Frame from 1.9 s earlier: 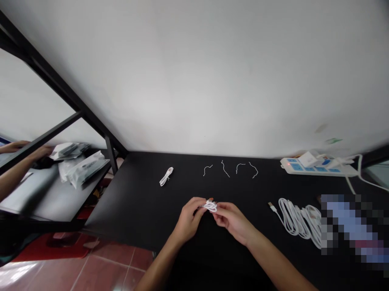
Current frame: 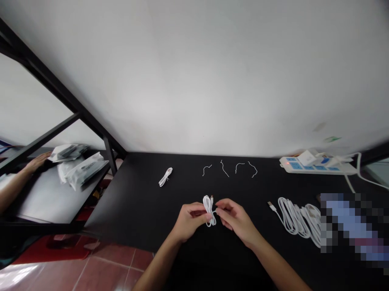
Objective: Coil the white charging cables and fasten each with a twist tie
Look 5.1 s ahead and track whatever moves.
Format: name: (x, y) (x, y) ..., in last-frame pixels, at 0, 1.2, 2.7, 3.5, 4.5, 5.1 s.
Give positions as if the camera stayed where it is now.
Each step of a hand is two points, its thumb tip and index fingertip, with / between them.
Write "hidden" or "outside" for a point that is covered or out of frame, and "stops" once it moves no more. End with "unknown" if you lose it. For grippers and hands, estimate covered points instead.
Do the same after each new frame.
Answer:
white charging cable: (209, 210) (213, 207) (216, 204) stops
white twist tie: (215, 211) (215, 211) (218, 204) stops
left hand: (213, 217)/(214, 211) (216, 209)/(218, 208) (195, 207)/(194, 190) stops
right hand: (216, 208)/(215, 210) (217, 210)/(215, 213) (236, 212)/(237, 196) stops

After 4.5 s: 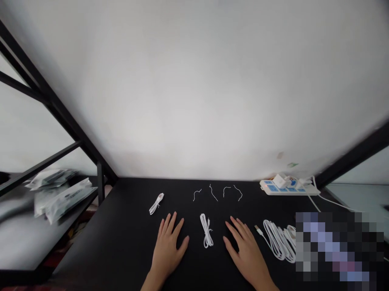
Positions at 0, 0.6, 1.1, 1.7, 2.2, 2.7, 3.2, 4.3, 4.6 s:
white charging cable: (206, 230) (206, 230) (206, 230) (206, 230) (206, 230) (206, 230) (206, 230) (171, 212) (165, 209)
right hand: (224, 238)/(225, 223) (225, 238)/(225, 222) (225, 237)/(225, 222) (225, 238)/(225, 222) (225, 237)/(225, 222) (225, 237)/(225, 221) (225, 237)/(225, 222) (243, 238)/(239, 230) (282, 250)/(282, 246)

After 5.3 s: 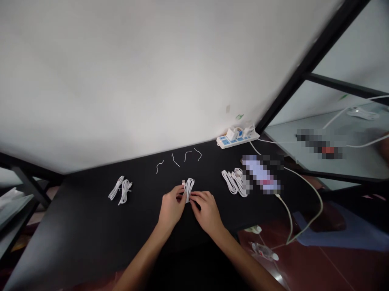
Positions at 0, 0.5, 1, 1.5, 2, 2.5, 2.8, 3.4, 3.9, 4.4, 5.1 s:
white charging cable: (188, 190) (180, 191) (177, 193) (177, 193) (173, 194) (169, 196) (169, 196) (165, 207) (168, 205) stops
left hand: (187, 195)/(187, 186) (181, 189)/(173, 181) (170, 184)/(174, 182) (170, 185)/(167, 181) (169, 190)/(167, 180) (166, 203)/(162, 185) (157, 202)/(161, 199) (152, 209)/(154, 209) (147, 205)/(157, 202) (159, 199)/(163, 199) (163, 196)/(167, 195)
right hand: (193, 200)/(187, 198) (180, 187)/(181, 182) (172, 185)/(173, 183) (172, 185)/(173, 186) (171, 188)/(173, 188) (172, 187)/(175, 187) (171, 188)/(174, 188) (173, 185)/(177, 185) (162, 197)/(164, 197) stops

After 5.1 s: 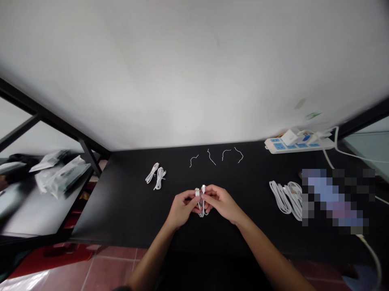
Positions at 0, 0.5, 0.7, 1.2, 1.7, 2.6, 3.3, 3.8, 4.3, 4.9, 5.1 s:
white charging cable: (201, 201) (200, 200) (199, 200) (198, 201) (200, 198) (201, 189) stops
left hand: (202, 197)/(204, 195) (199, 199)/(198, 192) (198, 201)/(198, 196) (198, 204)/(199, 202) (195, 199)/(195, 193) (124, 195)/(121, 190) (162, 195)/(159, 190) stops
right hand: (201, 195)/(201, 194) (202, 198)/(201, 193) (202, 199)/(202, 199) (200, 202)/(202, 204) (206, 197)/(208, 193) (271, 184)/(275, 179) (245, 185)/(247, 177) (245, 185)/(247, 177) (245, 185)/(247, 177) (241, 184)/(246, 176) (226, 182)/(237, 169)

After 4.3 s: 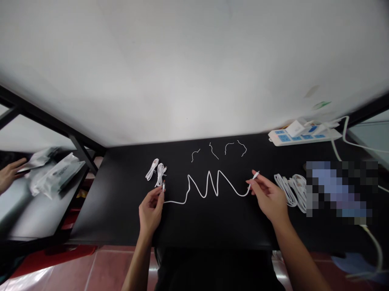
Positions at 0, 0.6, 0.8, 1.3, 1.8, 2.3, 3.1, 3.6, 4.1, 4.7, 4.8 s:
white charging cable: (208, 184) (207, 184) (207, 184) (197, 184) (197, 185) (200, 183) (207, 177) (203, 179) (204, 173) (208, 179) (210, 178)
left hand: (164, 193)/(162, 187) (164, 194)/(162, 188) (164, 194)/(162, 188) (166, 196)/(165, 189) (176, 186)/(177, 178) (180, 183)/(188, 185) (206, 195)/(217, 192) (203, 178)/(201, 171) (200, 185)/(210, 169) (211, 189)/(212, 173) (211, 186)/(211, 172)
right hand: (251, 179)/(252, 171) (247, 179)/(251, 170) (231, 177)/(242, 163) (204, 182)/(201, 168) (205, 178)/(202, 186) (205, 182)/(202, 178) (219, 187)/(219, 185) (209, 177)/(207, 180) (210, 183)/(205, 181) (214, 172)/(217, 166) (216, 170)/(218, 165)

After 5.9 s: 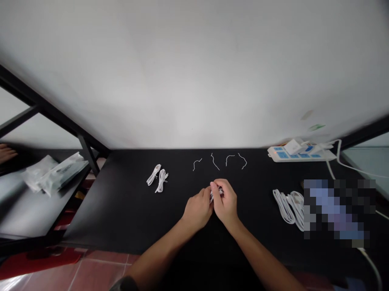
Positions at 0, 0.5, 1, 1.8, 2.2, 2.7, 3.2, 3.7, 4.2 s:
white charging cable: (216, 193) (213, 202) (210, 187) (199, 177) (196, 174) (201, 175) (201, 176) (198, 172) (200, 174)
white twist tie: (196, 162) (196, 162) (196, 162) (192, 171) (198, 181) hidden hidden hidden (202, 181)
left hand: (213, 200)/(214, 190) (215, 206)/(212, 211) (209, 192)/(209, 196) (197, 180)/(197, 187) (196, 178)/(198, 173) (196, 183)/(201, 170) (199, 181)/(201, 174) (197, 177)/(196, 167) (200, 180)/(199, 172)
right hand: (215, 183)/(213, 187) (210, 192)/(214, 202) (214, 177)/(210, 177) (200, 176)/(199, 180) (200, 182)/(199, 185) (198, 181)/(198, 181) (200, 181)/(198, 184) (200, 176)/(200, 177) (203, 178)/(202, 180)

